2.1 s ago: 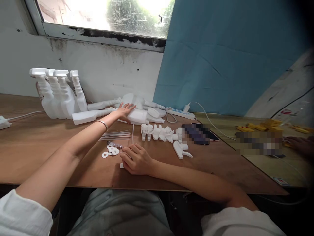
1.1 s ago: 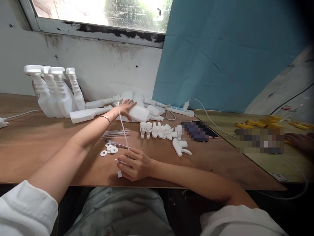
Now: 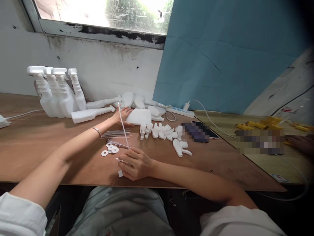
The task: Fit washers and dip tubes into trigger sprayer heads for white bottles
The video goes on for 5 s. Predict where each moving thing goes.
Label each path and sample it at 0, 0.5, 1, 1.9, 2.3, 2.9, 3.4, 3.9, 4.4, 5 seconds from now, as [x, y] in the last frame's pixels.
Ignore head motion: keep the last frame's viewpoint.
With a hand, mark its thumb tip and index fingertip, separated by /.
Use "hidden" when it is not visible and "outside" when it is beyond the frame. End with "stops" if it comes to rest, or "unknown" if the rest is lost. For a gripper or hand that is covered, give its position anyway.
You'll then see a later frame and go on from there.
white trigger sprayer head: [123, 170] [123, 169] [123, 169] [123, 170] [119, 156] [126, 142] [127, 143] [126, 144] [127, 146] [126, 147]
thin white dip tube: [123, 126] [123, 126] [123, 126] [124, 124] [122, 108] [131, 103] [126, 104] [121, 104] [119, 105] [123, 107]
white plastic bottle without sprayer: [140, 117] [145, 117] [147, 117] [143, 118] stops
left hand: [133, 124]/[134, 110] [139, 123]/[138, 112] [139, 125]/[140, 110] [125, 120]/[125, 111] [125, 124]/[128, 127] [131, 124]/[132, 125] [130, 129]/[132, 126] [132, 131]/[129, 129] [132, 131]/[128, 129] [133, 128]/[133, 129]
right hand: [121, 168]/[122, 165] [121, 167]/[122, 164] [121, 167]/[122, 165] [120, 167]/[121, 164] [119, 150]/[116, 145] [123, 139]/[124, 136] [123, 139]/[126, 137] [124, 139]/[126, 137] [124, 139]/[126, 139] [127, 137]/[126, 138]

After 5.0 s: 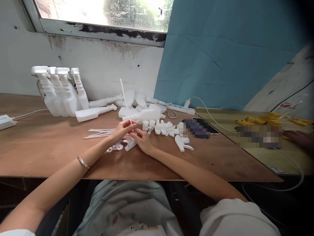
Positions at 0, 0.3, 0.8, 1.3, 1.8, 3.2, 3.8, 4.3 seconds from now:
thin white dip tube: [127, 105] [132, 104] [135, 104] [138, 105] [137, 104] [132, 108] [146, 131] [123, 105]
left hand: [137, 125]/[137, 126] [141, 136]/[142, 129] [142, 142]/[144, 132] [142, 135]/[144, 132] [141, 133]/[144, 133] [137, 144]/[142, 135] [136, 145]/[138, 141] [137, 148]/[144, 143]
right hand: [131, 133]/[130, 135] [133, 131]/[130, 135] [132, 134]/[130, 136] [135, 134]/[130, 135] [135, 134]/[132, 138] [133, 134]/[133, 138] [135, 133]/[134, 136] [138, 127]/[137, 129]

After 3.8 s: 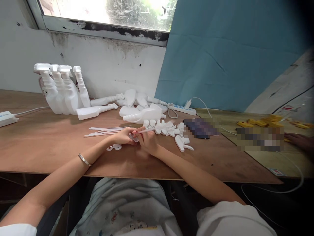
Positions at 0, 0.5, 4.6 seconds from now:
thin white dip tube: [147, 130] [125, 104] hidden
left hand: [137, 144]/[139, 140] [138, 147]/[144, 142] [138, 149]/[145, 143]
right hand: [136, 132]/[135, 134] [138, 126]/[138, 128] unknown

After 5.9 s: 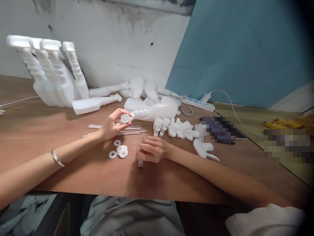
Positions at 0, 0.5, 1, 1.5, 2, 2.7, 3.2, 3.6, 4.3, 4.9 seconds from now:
white trigger sprayer head: [125, 119] [133, 129] [136, 131] [136, 130] [133, 130] [134, 132] stops
clear-handled screwdriver: [142, 149] [149, 147] [152, 143] [161, 132] [159, 134] [156, 136] [158, 129] [158, 126] [162, 125] [156, 143]
left hand: [132, 123]/[131, 116] [135, 133]/[141, 125] [134, 136]/[141, 126] [135, 135]/[142, 123] [134, 133]/[137, 125] [132, 134]/[139, 126] [135, 134]/[138, 127] [135, 134]/[140, 126] [135, 134]/[140, 126] [136, 137]/[140, 128]
right hand: [138, 150]/[139, 152] [146, 147]/[145, 147] [148, 143]/[147, 145] [150, 133]/[150, 131] unknown

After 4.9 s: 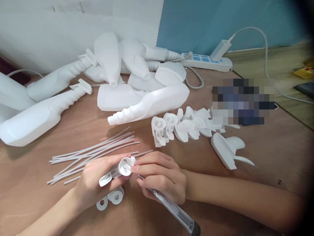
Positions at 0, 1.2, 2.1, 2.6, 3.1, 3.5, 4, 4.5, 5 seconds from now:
white trigger sprayer head: [121, 168] [125, 172] [118, 171] [118, 172] [116, 170] [116, 169] [114, 167] [113, 166] [115, 171]
clear-handled screwdriver: [166, 201] [163, 150] [163, 201] [165, 188] [162, 175] [161, 165] [159, 165] [162, 175] [160, 178]
left hand: [127, 173]/[130, 157] [125, 176]/[135, 162] [124, 173]/[126, 162] [125, 173]/[127, 162] [124, 173]/[124, 161] [122, 173]/[123, 160] [121, 172]/[122, 160] [121, 169]/[121, 159] [123, 176]/[123, 162]
right hand: [139, 182]/[142, 191] [147, 159]/[155, 154] [138, 183]/[142, 195] [137, 176]/[146, 182] [138, 171]/[148, 170] [139, 163]/[148, 163] [140, 164]/[149, 162] [140, 169]/[150, 169] [137, 173]/[147, 173]

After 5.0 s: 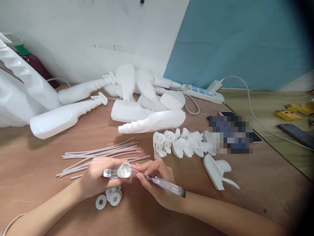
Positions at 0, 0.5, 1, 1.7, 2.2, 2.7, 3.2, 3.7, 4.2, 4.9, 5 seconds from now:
white trigger sprayer head: [121, 171] [121, 173] [120, 173] [120, 176] [122, 174] [121, 175] [120, 176] [120, 180] [122, 181] stops
clear-handled screwdriver: [158, 181] [158, 172] [158, 171] [159, 184] [157, 169] [157, 167] [158, 170] [158, 170] [162, 180] [160, 171] [162, 178]
left hand: [127, 177]/[129, 164] [127, 178]/[131, 166] [125, 179]/[129, 168] [126, 180]/[129, 168] [128, 180]/[130, 169] [125, 180]/[128, 169] [123, 182]/[128, 170] [126, 187]/[130, 176] stops
right hand: [139, 175]/[148, 175] [142, 170]/[150, 169] [143, 171]/[150, 170] [139, 179]/[147, 178] [141, 169]/[150, 168] [143, 167]/[151, 168] [142, 169]/[150, 169] [143, 171]/[151, 169] [144, 178]/[153, 181] [145, 173]/[154, 171] [145, 178]/[154, 177]

